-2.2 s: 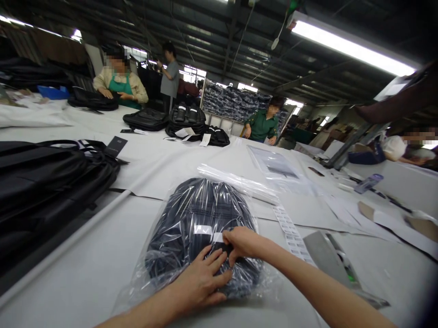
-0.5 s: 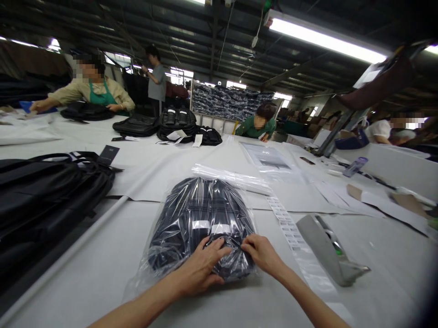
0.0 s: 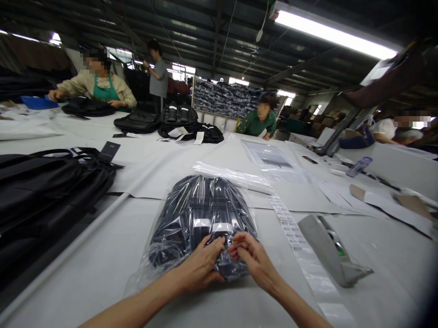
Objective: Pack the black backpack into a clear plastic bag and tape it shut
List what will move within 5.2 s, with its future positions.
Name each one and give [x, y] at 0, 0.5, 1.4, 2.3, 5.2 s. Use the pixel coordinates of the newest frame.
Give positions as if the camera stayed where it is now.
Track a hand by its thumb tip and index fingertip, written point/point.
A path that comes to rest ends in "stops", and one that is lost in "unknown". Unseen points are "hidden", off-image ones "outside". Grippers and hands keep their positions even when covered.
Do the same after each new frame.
left hand: [221, 280]/[229, 243] [212, 249]/[210, 229] [132, 300]/[144, 272] [139, 250]/[138, 254] unknown
right hand: [240, 246]/[236, 241] [215, 265]/[211, 257] [199, 258]/[202, 262] [198, 252]/[200, 257] [376, 264]/[377, 269]

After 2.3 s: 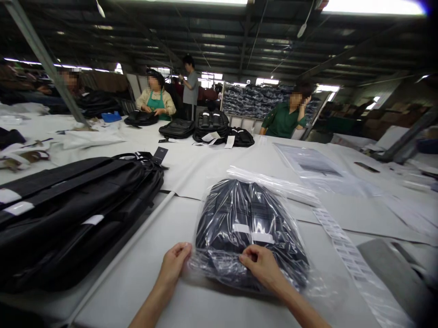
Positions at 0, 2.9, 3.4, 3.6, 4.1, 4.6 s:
black backpack in clear plastic bag: [249, 234] hidden hidden [251, 237] [253, 242] [248, 238]
piece of clear tape: hidden outside outside outside [245, 261] [216, 252]
right hand: [243, 257]/[244, 262] outside outside unknown

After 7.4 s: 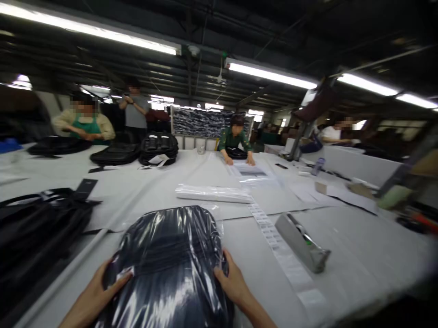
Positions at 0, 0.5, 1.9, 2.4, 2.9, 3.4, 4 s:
black backpack in clear plastic bag: [171, 272] [175, 246] [183, 232] [180, 260] [174, 259] [176, 260] [178, 254]
small white barcode sticker: hidden hidden [278, 233] [239, 207] [176, 223] [178, 224] [179, 226]
right hand: [217, 269]/[223, 250] [285, 243]/[287, 240] [287, 231]/[288, 234] [243, 208]/[240, 211] [178, 222]/[181, 226] [181, 225]/[184, 227] [181, 225]/[185, 228]

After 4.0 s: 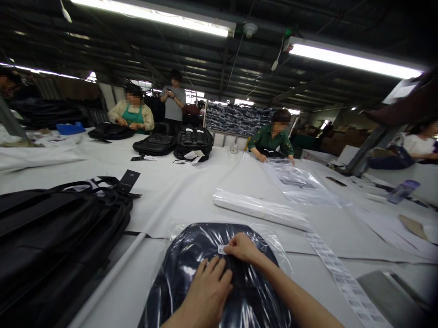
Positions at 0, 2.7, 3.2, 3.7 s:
black backpack in clear plastic bag: [216, 282] outside [428, 281] [428, 281]
small white barcode sticker: [222, 250] outside hidden hidden
right hand: [226, 249]/[231, 256] outside unknown

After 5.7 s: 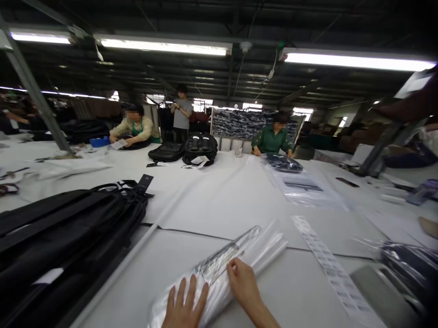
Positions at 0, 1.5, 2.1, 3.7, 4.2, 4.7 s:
stack of clear plastic bags: [219, 278] [223, 275] [233, 272] hidden [253, 282] [253, 282]
left hand: [186, 312]/[207, 286] [200, 282]/[202, 279] [203, 266]/[202, 280] outside unknown
right hand: [230, 262]/[229, 271] [211, 298]/[208, 295] [237, 279]/[226, 262] unknown

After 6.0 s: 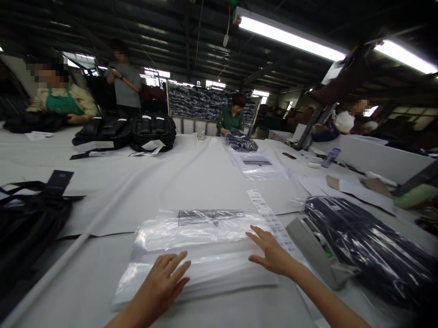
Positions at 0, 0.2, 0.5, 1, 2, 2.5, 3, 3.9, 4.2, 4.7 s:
stack of clear plastic bags: [202, 255] [202, 254] [206, 251] [203, 252] [207, 250] [212, 255] [217, 253] [222, 252] [219, 252] [224, 248]
left hand: [184, 278]/[192, 264] [190, 275]/[200, 269] [186, 251]/[199, 237] [190, 267]/[200, 246] [192, 255]/[199, 234] [147, 224]/[144, 225] [143, 252]/[132, 258] [140, 261]/[129, 276] [149, 264]/[134, 270] unknown
right hand: [250, 258]/[246, 234] [247, 251]/[242, 230] [237, 240]/[232, 229] [238, 253]/[234, 230] [251, 276]/[243, 245] [263, 233]/[267, 231] [262, 233]/[268, 234] [260, 235]/[268, 233] unknown

